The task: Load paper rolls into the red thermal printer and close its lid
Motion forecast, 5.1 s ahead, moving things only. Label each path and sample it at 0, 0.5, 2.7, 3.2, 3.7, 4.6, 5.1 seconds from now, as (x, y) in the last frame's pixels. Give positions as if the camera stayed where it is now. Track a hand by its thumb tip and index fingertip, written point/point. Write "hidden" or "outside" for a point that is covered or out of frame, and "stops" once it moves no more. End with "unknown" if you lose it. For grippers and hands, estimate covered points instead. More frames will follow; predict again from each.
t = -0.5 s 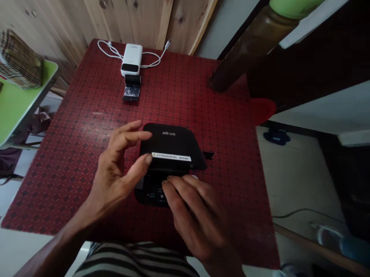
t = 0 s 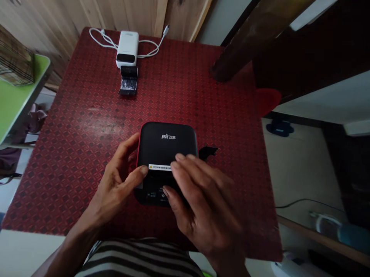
black paper roll with white ends: hidden hidden (165, 152) (163, 151) (161, 150) (207, 129) (200, 133)
left hand: (150, 163)/(143, 134) (152, 165)/(144, 135) (144, 182)/(137, 146) (143, 182)/(139, 145) (143, 180)/(138, 145) stops
right hand: (170, 184)/(165, 167) (161, 183)/(166, 160) (177, 152)/(161, 145) unknown

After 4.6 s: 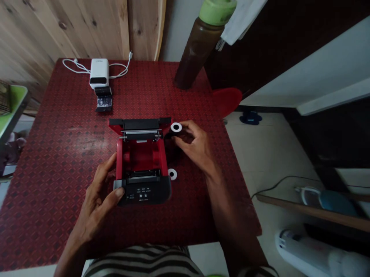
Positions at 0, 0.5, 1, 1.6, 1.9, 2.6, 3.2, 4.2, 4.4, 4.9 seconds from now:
black paper roll with white ends: (172, 174) (172, 174) (174, 172) (182, 175) (185, 180) (142, 165) (117, 187) (140, 166) (142, 157) (140, 155)
left hand: (122, 183)/(116, 152) (122, 183)/(117, 152) (124, 183)/(118, 153) (124, 184)/(117, 154) (124, 184)/(119, 153) (125, 186)/(119, 154) (124, 202)/(124, 185) (97, 165)/(102, 154) (102, 162)/(105, 153) (108, 166)/(113, 157)
right hand: (172, 137)/(172, 129) (180, 140)/(179, 129) (179, 175)/(167, 172) (190, 180)/(185, 176) (177, 183)/(177, 169) (152, 164)/(145, 160) (123, 222)/(120, 197) (144, 170)/(139, 163) (146, 160)/(141, 156) (145, 154)/(140, 152)

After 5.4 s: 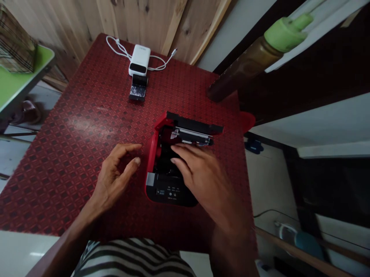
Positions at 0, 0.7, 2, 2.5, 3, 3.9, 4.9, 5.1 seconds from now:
red and black thermal printer with hinged lid: (177, 157) (177, 157) (176, 161) (174, 164) (173, 164) (174, 159) stops
black paper roll with white ends: (169, 153) (170, 153) (170, 153) (170, 153) (170, 153) (170, 153) (188, 172) (253, 183)
left hand: (140, 156)/(142, 148) (144, 148)/(143, 139) (163, 164)/(154, 138) (153, 173)/(149, 147) (150, 174)/(149, 150) stops
right hand: (176, 155)/(166, 148) (182, 163)/(175, 170) (184, 192)/(182, 192) (199, 200)/(205, 192) (196, 199)/(196, 184) (206, 189)/(204, 177) (193, 168)/(183, 162) (229, 182)/(239, 169)

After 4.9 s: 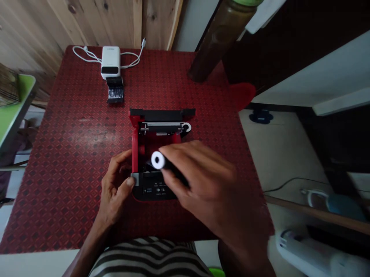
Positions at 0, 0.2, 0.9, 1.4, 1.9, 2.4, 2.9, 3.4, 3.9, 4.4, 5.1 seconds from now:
red and black thermal printer with hinged lid: (157, 154) (159, 155) (158, 155) (158, 156) (158, 154) (159, 153) (159, 153) (159, 151) (159, 151) (160, 153) (164, 161)
black paper roll with white ends: (186, 129) (186, 129) (186, 129) (193, 127) (234, 187) (167, 172) (158, 151) (155, 150) (153, 148) (157, 154) (157, 154)
black paper roll with white ends: (166, 165) (238, 163) (195, 164) stops
left hand: (134, 173)/(133, 151) (133, 173)/(133, 151) (134, 173)/(134, 150) (133, 172)/(132, 150) (133, 173)/(134, 151) (134, 174)/(135, 154) (134, 175)/(135, 155) (134, 175)/(135, 155) (133, 175)/(135, 156) (133, 172)/(133, 154) (139, 117)/(147, 123)
right hand: (170, 161)/(160, 157) (214, 167)/(220, 151) (211, 159)/(200, 149) (188, 134)/(188, 125) (229, 188)/(201, 157) (162, 184)/(160, 169) (166, 155)/(153, 148) (162, 152)/(151, 146) (161, 150)/(144, 144) (159, 162)/(151, 170) (176, 181)/(163, 181)

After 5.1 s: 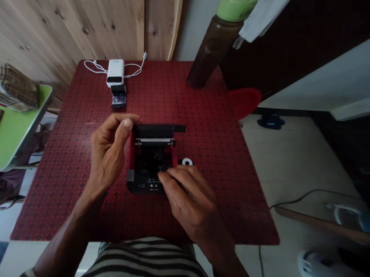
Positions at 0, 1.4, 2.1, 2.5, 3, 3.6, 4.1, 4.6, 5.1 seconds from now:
black paper roll with white ends: (153, 156) (153, 156) (153, 156) (153, 156) (153, 156) (149, 151) (151, 152) (195, 131) (185, 137)
left hand: (132, 118)/(141, 123) (136, 170)/(132, 148) (134, 172)/(132, 148) (137, 172)/(133, 148) (135, 173)/(132, 148) stops
right hand: (167, 177)/(155, 176) (177, 181)/(173, 170) (180, 184)/(173, 176) (179, 183)/(174, 175) (177, 180)/(171, 169) (151, 148)/(147, 153) (158, 153)/(149, 155) (188, 137)/(194, 129) (181, 145)/(183, 135)

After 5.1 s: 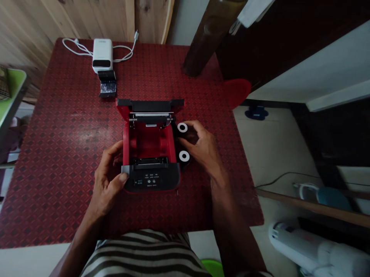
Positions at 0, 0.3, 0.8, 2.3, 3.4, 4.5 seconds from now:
black paper roll with white ends: (184, 157) (184, 157) (190, 155) (142, 149) (146, 146) hidden
left hand: (128, 169)/(125, 141) (128, 168)/(125, 142) (127, 169)/(124, 142) (128, 172)/(125, 144) (112, 110)/(128, 108) (131, 152)/(129, 134)
right hand: (177, 138)/(178, 126) (189, 147)/(188, 134) (189, 160)/(185, 152) (149, 151)/(135, 151) (159, 167)/(147, 166) (154, 174)/(146, 169)

